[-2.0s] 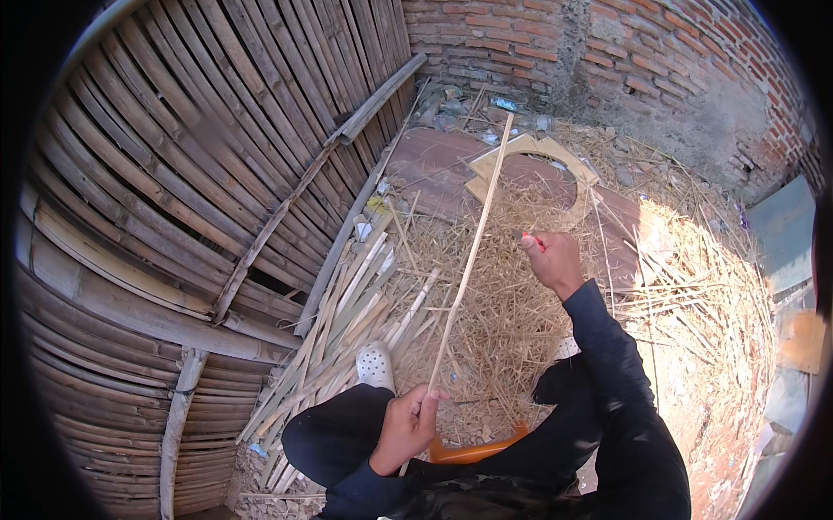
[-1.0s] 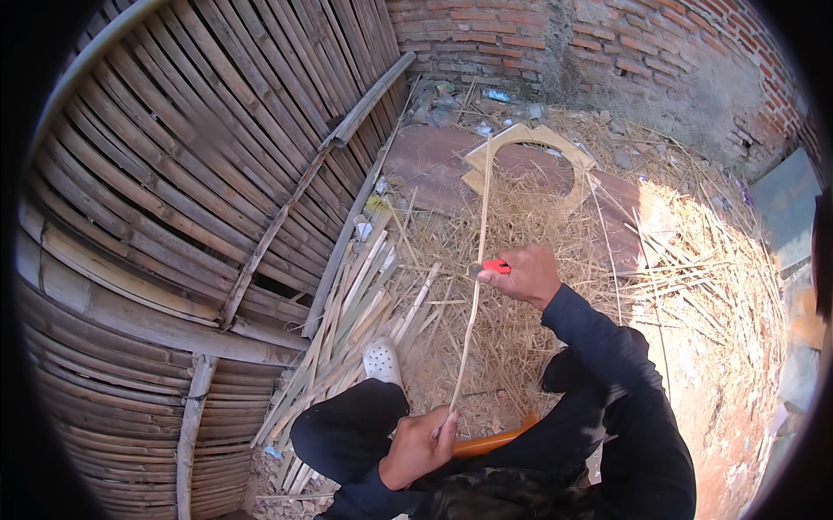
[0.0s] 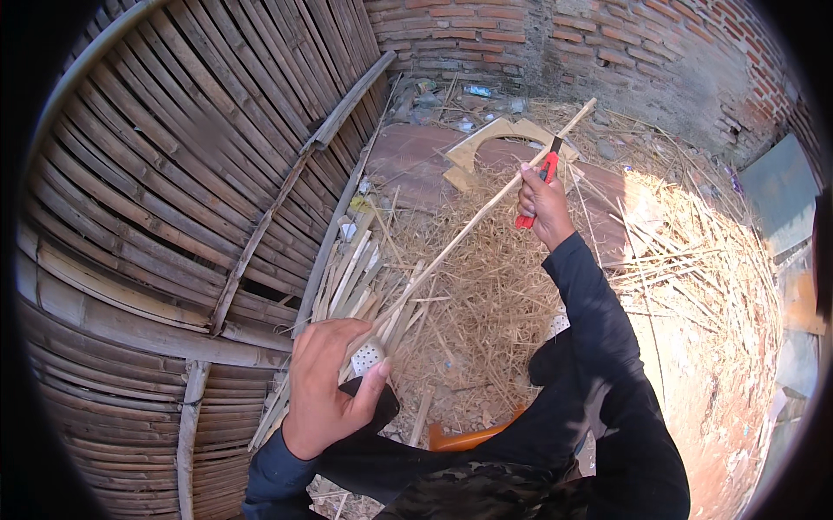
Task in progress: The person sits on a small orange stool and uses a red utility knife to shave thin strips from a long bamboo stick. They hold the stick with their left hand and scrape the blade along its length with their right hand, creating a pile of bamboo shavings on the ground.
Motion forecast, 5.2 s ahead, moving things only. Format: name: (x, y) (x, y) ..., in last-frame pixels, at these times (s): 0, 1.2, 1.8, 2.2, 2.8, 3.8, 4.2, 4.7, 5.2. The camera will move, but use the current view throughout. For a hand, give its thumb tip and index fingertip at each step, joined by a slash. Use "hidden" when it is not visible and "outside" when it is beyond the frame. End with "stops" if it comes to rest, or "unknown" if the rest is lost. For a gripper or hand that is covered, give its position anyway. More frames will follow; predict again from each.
long thin bamboo stick: (466, 229) (409, 277) (416, 280) (489, 311) (400, 292) (421, 293) (429, 293) (468, 307) (400, 303)
red utility knife: (543, 179) (436, 278) (438, 277) (432, 287) (421, 302) (440, 287) (458, 244) (518, 177) (427, 305)
left hand: (377, 363)/(360, 327) (411, 302)/(422, 299) (416, 317)/(427, 312) (426, 388)/(439, 378) (397, 331)/(409, 318) (416, 338)/(429, 328) (418, 347)/(432, 334) (429, 391)/(446, 375) (400, 333)/(408, 315)
right hand: (520, 168)/(528, 182) (418, 294)/(451, 280) (423, 274)/(452, 275) (532, 160)/(547, 190) (404, 317)/(433, 300) (423, 287)/(457, 287) (429, 261)/(461, 268) (505, 170)/(522, 202) (409, 317)/(439, 302)

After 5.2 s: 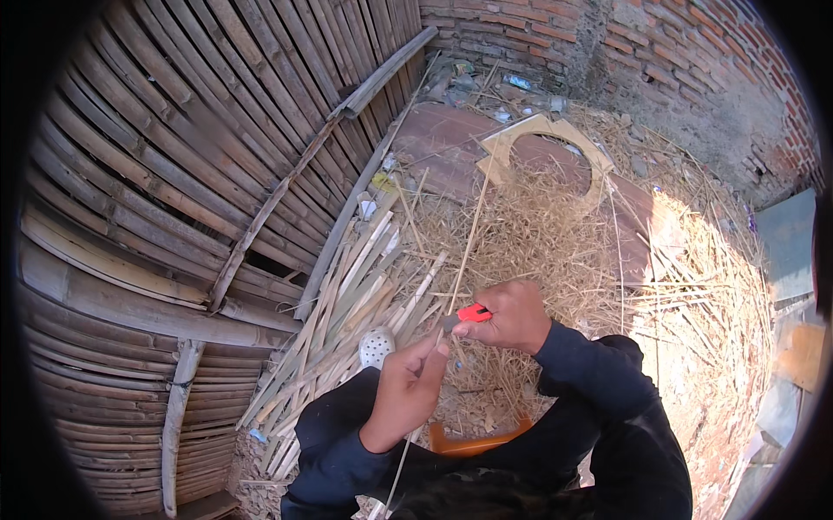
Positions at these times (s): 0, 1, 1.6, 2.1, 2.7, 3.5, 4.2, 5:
long thin bamboo stick: (449, 312) (458, 302) (480, 308) (485, 316) (465, 302) (468, 301) (482, 336) (453, 300)
red utility knife: (472, 313) (486, 283) (524, 241) (510, 263) (490, 292) (478, 314) (481, 302) (483, 289)
left hand: (447, 347)/(455, 325) (451, 350)/(455, 329) (457, 375)/(467, 356) (449, 393)/(464, 377) (456, 354)/(464, 332) (450, 364)/(462, 346) (450, 384)/(466, 373) (440, 338)/(466, 348)
right hand: (454, 326)/(483, 310) (462, 313)/(492, 297) (502, 255)/(533, 253) (612, 173)/(613, 207) (464, 325)/(496, 305) (462, 320)/(487, 307) (601, 184)/(603, 214) (463, 310)/(483, 292)

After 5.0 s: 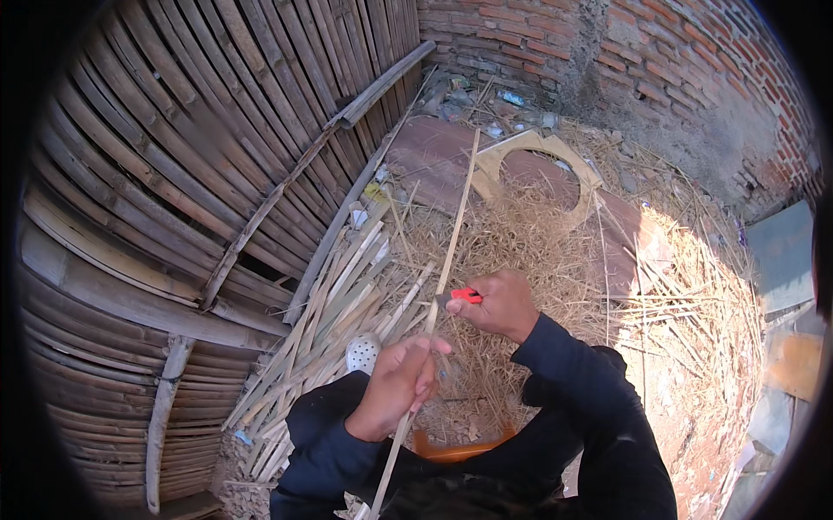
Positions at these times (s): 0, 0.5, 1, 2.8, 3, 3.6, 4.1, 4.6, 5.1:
long thin bamboo stick: (436, 304) (447, 309) (482, 346) (464, 332) (490, 348) (447, 328) (484, 340) (462, 339) (472, 338)
red utility knife: (466, 296) (462, 314) hidden (514, 249) (564, 211) (490, 272) (559, 213) (570, 235) (511, 302)
left hand: (422, 340)/(447, 351) (431, 350)/(454, 365) (442, 399)/(458, 415) (439, 408)/(448, 409) (441, 426)/(452, 426) (428, 403)/(441, 403) (439, 427)/(449, 425) (421, 414)/(433, 417) (431, 418)/(440, 418)
right hand: (445, 315)/(466, 300) (448, 318)/(468, 299) (589, 186)/(591, 218) (498, 241)/(521, 255) (545, 204)/(557, 231) (473, 276)/(507, 275) (543, 204)/(559, 225) (562, 231)/(574, 256) (500, 295)/(520, 296)

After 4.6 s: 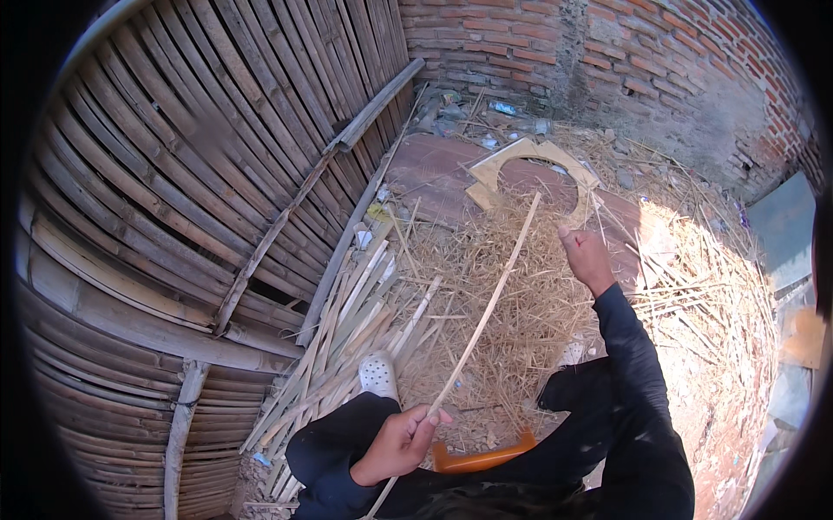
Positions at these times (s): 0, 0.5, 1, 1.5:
long thin bamboo stick: (471, 344) (480, 343) (503, 368) (432, 351)
red utility knife: (569, 235) (516, 305) (563, 243) (543, 326)
left hand: (436, 420)/(448, 422) (446, 423)/(455, 423) (453, 446)/(462, 444) (423, 393)/(424, 391)
right hand: (560, 232)/(575, 256) (505, 299)/(525, 299) (547, 236)/(561, 262) (534, 330)/(557, 332)

